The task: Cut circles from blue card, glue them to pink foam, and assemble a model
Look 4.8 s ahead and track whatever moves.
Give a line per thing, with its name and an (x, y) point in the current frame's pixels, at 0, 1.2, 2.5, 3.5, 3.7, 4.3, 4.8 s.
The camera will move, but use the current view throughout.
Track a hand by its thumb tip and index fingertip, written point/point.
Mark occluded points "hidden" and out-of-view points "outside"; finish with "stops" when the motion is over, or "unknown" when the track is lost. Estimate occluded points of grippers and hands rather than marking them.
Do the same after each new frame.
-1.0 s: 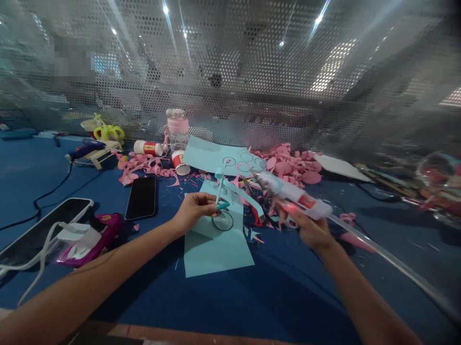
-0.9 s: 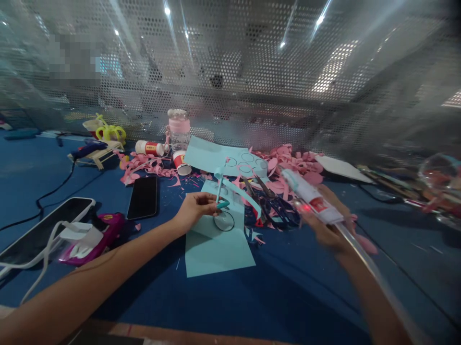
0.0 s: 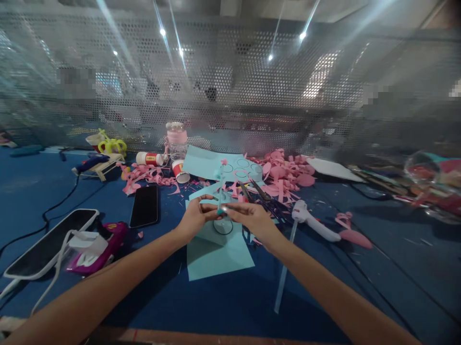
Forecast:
left hand: (223, 210)/(211, 199) (215, 201)/(214, 190) (217, 200)/(215, 186) (212, 200)/(211, 180) (209, 200)/(208, 178) (211, 207)/(216, 187) (212, 196)/(214, 196)
right hand: (225, 210)/(220, 206) (215, 213)/(214, 216) (220, 207)/(219, 211) (220, 209)/(222, 217) (220, 209)/(222, 219) (220, 210)/(220, 216) (218, 212)/(219, 217)

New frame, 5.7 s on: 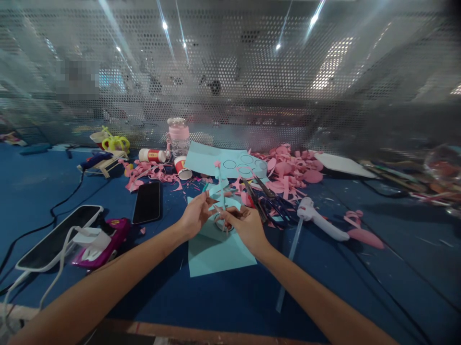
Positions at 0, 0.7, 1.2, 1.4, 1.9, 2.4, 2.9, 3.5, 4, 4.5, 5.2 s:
light blue paper model on a stick: (222, 190) (231, 186) (235, 186) (232, 186) (226, 185) (228, 186) (231, 185) (231, 188) (232, 188) (226, 189) (222, 189)
left hand: (210, 188)/(221, 190) (211, 194)/(206, 188) (210, 195)/(204, 192) (206, 187)/(204, 189) (237, 187)/(231, 173) (240, 181)/(235, 175) (234, 182)/(230, 173) (232, 204)/(229, 181) (221, 194)/(227, 182) (228, 195)/(223, 200) (230, 198)/(223, 208)
right hand: (219, 211)/(220, 216) (227, 207)/(231, 209) (230, 205)/(228, 205) (228, 206)/(228, 207) (222, 210)/(221, 210) (223, 211)/(223, 211) (225, 208)/(224, 208) (230, 206)/(228, 209) (230, 205)/(228, 210) (225, 208)/(222, 212) (224, 211)/(221, 216)

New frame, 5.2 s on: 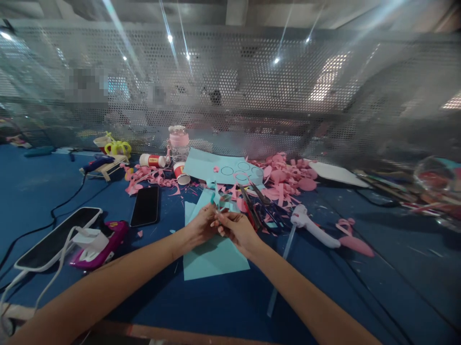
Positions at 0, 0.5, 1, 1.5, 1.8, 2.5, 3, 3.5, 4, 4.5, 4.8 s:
light blue paper model on a stick: (218, 194) (219, 192) (222, 192) (226, 189) (232, 186) (233, 188) (233, 188) (223, 192) (226, 188) (220, 190) (218, 191)
left hand: (225, 203)/(218, 212) (215, 198)/(211, 206) (210, 193)/(215, 194) (206, 190)/(212, 187) (206, 192)/(208, 175) (208, 210)/(213, 178) (210, 196)/(220, 184) (205, 190)/(213, 182) (208, 186)/(225, 192) (226, 206)/(223, 195) (225, 205)/(224, 195)
right hand: (218, 214)/(216, 219) (223, 213)/(221, 217) (225, 209)/(223, 214) (229, 206)/(226, 209) (234, 204)/(229, 204) (231, 203)/(232, 208) (227, 204)/(227, 213) (220, 213)/(221, 223) (224, 210)/(226, 216) (219, 212)/(223, 219) (219, 211)/(223, 216)

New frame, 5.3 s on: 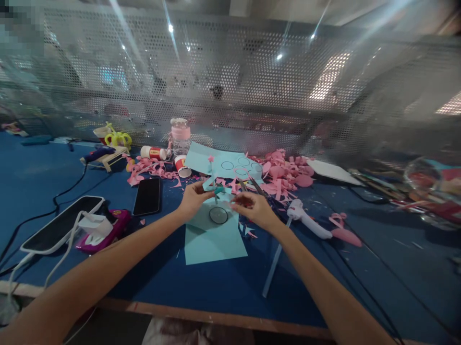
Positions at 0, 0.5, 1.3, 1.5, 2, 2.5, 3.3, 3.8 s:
light blue paper model on a stick: (215, 184) (220, 196) (223, 197) (223, 196) (223, 196) (221, 195) (223, 197) (220, 192)
left hand: (219, 193)/(217, 186) (222, 205)/(219, 203) (223, 206)/(222, 202) (223, 206)/(221, 205) (223, 207)/(221, 206) (221, 204)/(220, 200) (221, 207)/(222, 200) (221, 202)/(220, 193)
right hand: (229, 207)/(231, 205) (235, 231)/(224, 224) (235, 230)/(224, 224) (236, 230)/(224, 223) (236, 230)/(225, 223) (237, 225)/(227, 219) (236, 222)/(232, 216) (233, 211)/(231, 207)

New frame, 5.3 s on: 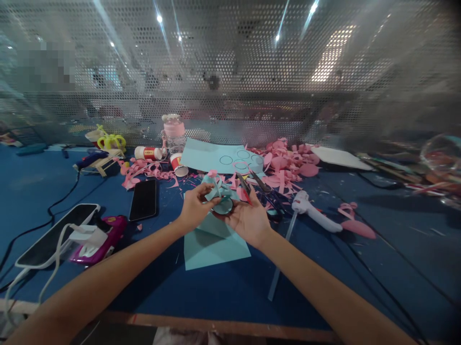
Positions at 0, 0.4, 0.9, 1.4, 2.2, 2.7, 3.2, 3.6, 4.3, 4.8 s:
light blue paper model on a stick: (219, 190) (219, 190) (221, 192) (219, 188) (221, 192) (222, 193) (220, 192) (205, 180) (210, 186) (215, 188)
blue card and pink foam disc: (223, 206) (223, 207) (223, 209) (222, 209) (222, 211) (223, 212) (223, 211) (215, 196) (219, 205) (221, 208)
left hand: (222, 199)/(218, 189) (221, 199)/(219, 189) (222, 202)/(220, 191) (221, 202)/(218, 190) (221, 205)/(220, 197) (222, 206)/(220, 198) (222, 206)/(219, 200) (213, 188)/(206, 186) (218, 197)/(214, 184) (221, 201)/(220, 188)

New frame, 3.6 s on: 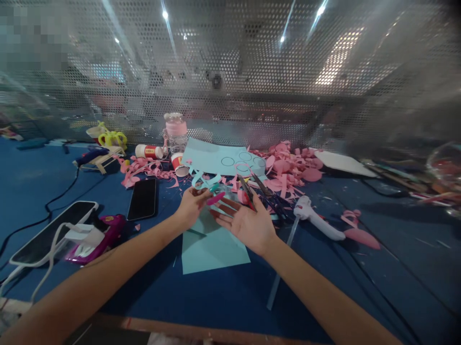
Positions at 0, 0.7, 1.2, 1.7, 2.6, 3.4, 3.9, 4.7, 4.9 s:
light blue paper model on a stick: (206, 182) (211, 189) (216, 190) (218, 191) (214, 190) (222, 200) (224, 205) (219, 199) (211, 190)
blue card and pink foam disc: (216, 198) (219, 208) (221, 211) (221, 212) (217, 217) (220, 231) (219, 234) (220, 226) (218, 212)
left hand: (214, 190)/(206, 188) (218, 200)/(215, 186) (221, 204)/(221, 191) (222, 207)/(221, 193) (219, 208)/(218, 187) (223, 223)/(223, 193) (222, 227)/(227, 196) (223, 217)/(223, 192) (220, 202)/(213, 181)
right hand: (250, 192)/(225, 196) (246, 192)/(223, 197) (247, 193)/(223, 195) (248, 194)/(222, 197) (236, 203)/(230, 195) (225, 214)/(230, 210) (223, 222)/(234, 215) (242, 195)/(235, 204) (249, 188)/(229, 204)

